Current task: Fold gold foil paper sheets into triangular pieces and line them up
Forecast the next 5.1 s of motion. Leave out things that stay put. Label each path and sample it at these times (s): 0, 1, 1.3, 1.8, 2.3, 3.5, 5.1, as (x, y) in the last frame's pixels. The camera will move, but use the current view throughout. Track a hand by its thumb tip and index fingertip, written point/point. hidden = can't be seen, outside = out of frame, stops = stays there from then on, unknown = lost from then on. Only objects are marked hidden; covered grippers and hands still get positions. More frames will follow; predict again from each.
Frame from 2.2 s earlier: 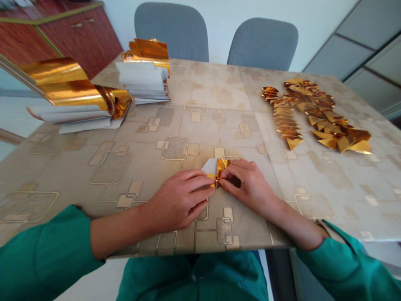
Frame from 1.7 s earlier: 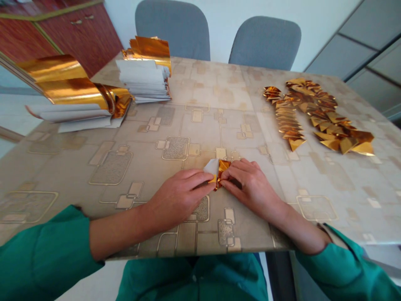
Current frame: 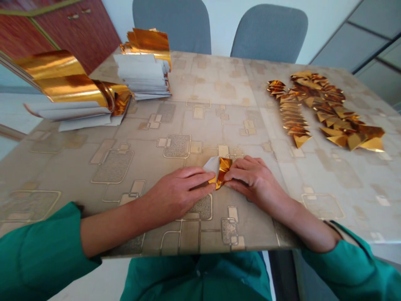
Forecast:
folded gold foil triangle: (219, 171) (218, 170) (217, 169) (219, 170) (213, 171) (210, 170) (209, 173)
left hand: (204, 194)/(216, 188) (206, 204)/(220, 190) (207, 204)/(220, 190) (208, 205)/(218, 190) (210, 196)/(208, 186) (203, 182)/(206, 179) (201, 179)/(199, 183)
right hand: (224, 182)/(224, 183) (219, 179)/(227, 179) (220, 177)/(227, 177) (226, 173)/(230, 170) (225, 178)/(220, 175) (219, 180)/(216, 179) (219, 179)/(215, 180)

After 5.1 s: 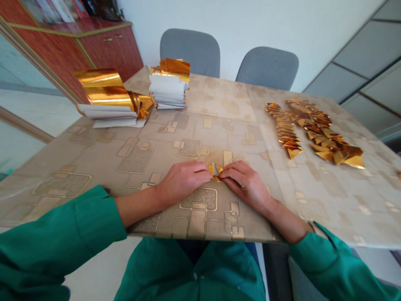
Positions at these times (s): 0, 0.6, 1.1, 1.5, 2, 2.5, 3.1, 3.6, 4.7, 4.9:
left hand: (209, 176)/(206, 181) (201, 189)/(208, 184) (207, 179)/(205, 179) (204, 179)/(204, 179) (199, 177)/(206, 177) (199, 176)/(199, 176) (206, 174)/(204, 175) (209, 171)/(207, 172) (211, 174)/(209, 175) (211, 170)/(209, 172)
right hand: (224, 178)/(220, 179) (222, 184)/(219, 183) (220, 183)/(220, 181) (218, 179)/(219, 180) (208, 177)/(215, 179) (208, 177)/(215, 179) (219, 183)/(219, 183) (225, 174)/(222, 175) (225, 173)/(224, 177) (225, 171)/(225, 172)

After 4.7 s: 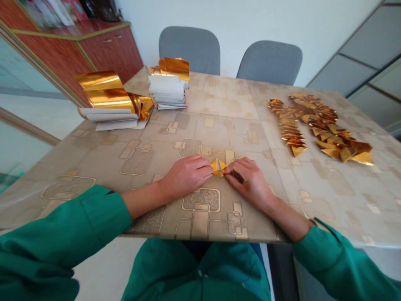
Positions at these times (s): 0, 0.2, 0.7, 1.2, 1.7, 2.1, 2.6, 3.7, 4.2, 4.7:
folded gold foil triangle: (218, 167) (219, 164) (219, 162) (216, 164) (219, 165) (217, 165) (219, 165) (225, 163) stops
left hand: (213, 174)/(211, 175) (213, 170)/(211, 172) (212, 164)/(208, 166) (212, 163)/(206, 161) (213, 167)/(218, 168) (208, 166)/(213, 165) (199, 170)/(215, 172) (222, 161)/(223, 162) (222, 166)/(226, 166) (220, 160)/(225, 160)
right hand: (227, 173)/(226, 177) (228, 171)/(227, 172) (223, 162)/(224, 166) (221, 162)/(221, 159) (223, 162)/(221, 162) (224, 166)/(222, 165) (223, 171)/(224, 176) (231, 163)/(229, 166) (227, 165)/(229, 169) (235, 161)/(237, 166)

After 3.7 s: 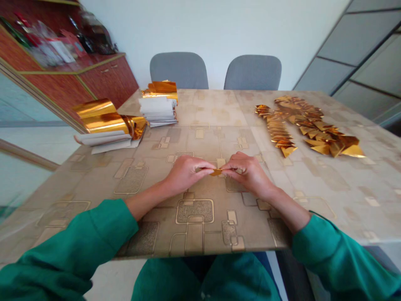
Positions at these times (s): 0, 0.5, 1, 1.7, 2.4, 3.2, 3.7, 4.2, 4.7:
left hand: (213, 170)/(215, 170) (213, 175)/(218, 175) (210, 170)/(216, 169) (218, 176)/(214, 152) (214, 175)/(211, 178) (214, 175)/(216, 177) (212, 175)/(217, 177) (206, 179)/(212, 181) (199, 184)/(212, 185)
right hand: (221, 171)/(221, 174) (217, 174)/(221, 178) (225, 169)/(229, 173) (216, 178)/(221, 181) (222, 174)/(226, 184) (219, 177)/(229, 189) (220, 176)/(222, 177) (218, 179)/(218, 183) (221, 187)/(216, 185)

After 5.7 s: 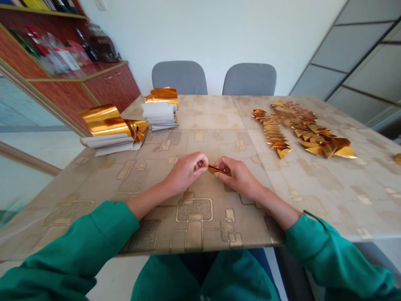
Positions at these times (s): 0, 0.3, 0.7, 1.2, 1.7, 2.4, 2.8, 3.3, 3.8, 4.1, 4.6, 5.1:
folded gold foil triangle: (216, 169) (213, 162) (207, 160) (213, 164) (212, 167) (214, 166) (229, 163) (291, 159) (284, 151) (284, 149) (284, 150) (283, 146)
left hand: (207, 167)/(206, 168) (215, 164)/(208, 167) (212, 164)/(204, 163) (212, 168)/(209, 160) (210, 170)/(212, 165) (212, 170)/(211, 167) (215, 168)/(213, 161) (213, 170)/(215, 167) (213, 172)/(216, 171) stops
right hand: (217, 173)/(217, 173) (217, 168)/(215, 166) (210, 169)/(210, 169) (215, 168)/(213, 162) (218, 170)/(217, 167) (223, 166)/(220, 165) (237, 159)/(238, 159) (297, 155)/(300, 155) (292, 153)/(294, 154) (294, 152)/(296, 153) (292, 155)/(292, 150) (287, 149)/(290, 151)

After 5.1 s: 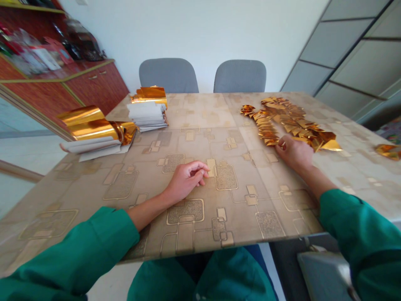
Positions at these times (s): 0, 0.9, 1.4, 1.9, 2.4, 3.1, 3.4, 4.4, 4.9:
white-backed gold foil sheet: hidden hidden hidden (159, 99) (161, 90) (210, 171) (214, 177) (215, 182) (212, 176)
left hand: (205, 172)/(209, 173) (197, 156)/(202, 156) (154, 101)/(155, 96) (157, 106)/(155, 104) (157, 96)/(157, 92) (202, 155)/(202, 150) (207, 171)/(209, 172) (212, 191)/(215, 174) (220, 218)/(221, 189)
right hand: (277, 145)/(280, 146) (251, 152)/(247, 152) (234, 162)/(230, 163) (233, 163)/(229, 164) (233, 160)/(228, 160) (217, 176)/(211, 170) (220, 179)/(215, 179) (220, 175)/(221, 179) (216, 173)/(220, 178)

